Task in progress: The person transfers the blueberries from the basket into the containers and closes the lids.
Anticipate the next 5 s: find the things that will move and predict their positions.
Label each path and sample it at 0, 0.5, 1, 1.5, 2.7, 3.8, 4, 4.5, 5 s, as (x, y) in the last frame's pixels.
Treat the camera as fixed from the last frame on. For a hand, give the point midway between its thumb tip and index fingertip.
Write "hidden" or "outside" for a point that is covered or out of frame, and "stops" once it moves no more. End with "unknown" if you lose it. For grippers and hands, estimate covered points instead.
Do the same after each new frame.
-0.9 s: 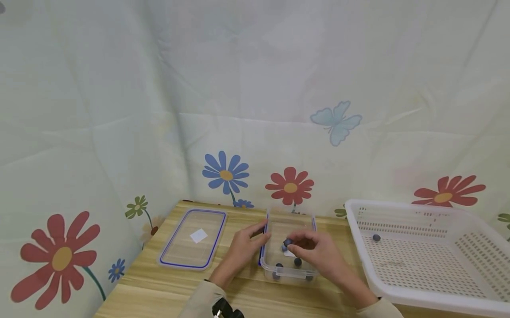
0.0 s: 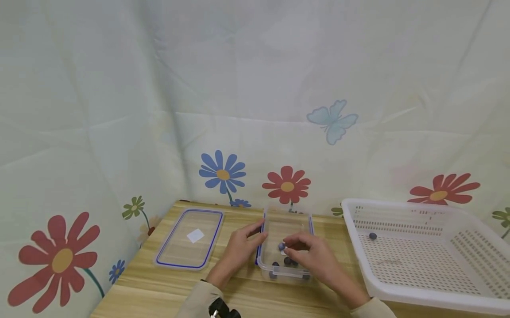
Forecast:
right hand: (279, 244) (279, 244) (285, 237) (309, 215) (355, 198) (365, 221) (364, 223) (362, 229) (362, 231)

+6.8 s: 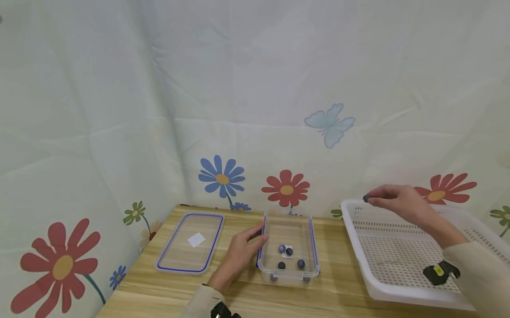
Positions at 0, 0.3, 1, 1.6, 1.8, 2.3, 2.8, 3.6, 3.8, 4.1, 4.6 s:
blueberry: (366, 198) (361, 196) (339, 204) (306, 229) (297, 237) (294, 244) (296, 268) stops
left hand: (261, 226) (261, 226) (261, 226) (261, 226) (261, 226) (260, 226) (260, 226) (253, 216) (247, 212) (236, 207) (208, 205)
right hand: (359, 199) (355, 196) (334, 205) (301, 228) (293, 236) (289, 243) (289, 243) (276, 231) (269, 227) (259, 224) (236, 223)

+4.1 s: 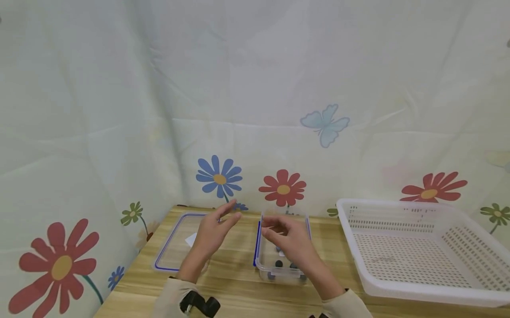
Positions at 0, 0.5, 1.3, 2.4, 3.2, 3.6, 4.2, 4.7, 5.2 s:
clear plastic lid with blue rim: (187, 242) (187, 242) (187, 242) (187, 242) (187, 242) (187, 247) (187, 245) (188, 231) (191, 219)
left hand: (234, 206) (206, 204) (167, 202) (159, 212) (165, 231) (161, 237) (161, 234) (163, 221) (164, 210)
right hand: (256, 223) (234, 222) (207, 226) (201, 233) (208, 242) (207, 245) (208, 243) (210, 231) (215, 218)

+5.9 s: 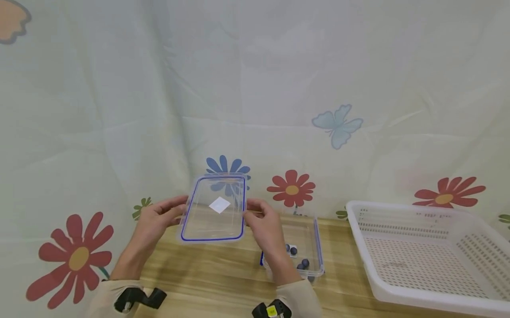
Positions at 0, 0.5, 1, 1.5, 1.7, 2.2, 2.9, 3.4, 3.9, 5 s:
clear plastic lid with blue rim: (214, 208) (236, 206) (256, 209) (283, 208) (290, 206) (293, 204) (294, 195) (293, 204) (292, 213) (294, 233)
left hand: (185, 200) (202, 202) (222, 203) (246, 200) (252, 199) (252, 197) (257, 199) (258, 196) (260, 200) (265, 219)
right hand: (242, 204) (262, 199) (281, 203) (307, 204) (312, 203) (315, 202) (318, 199) (318, 195) (314, 200) (310, 220)

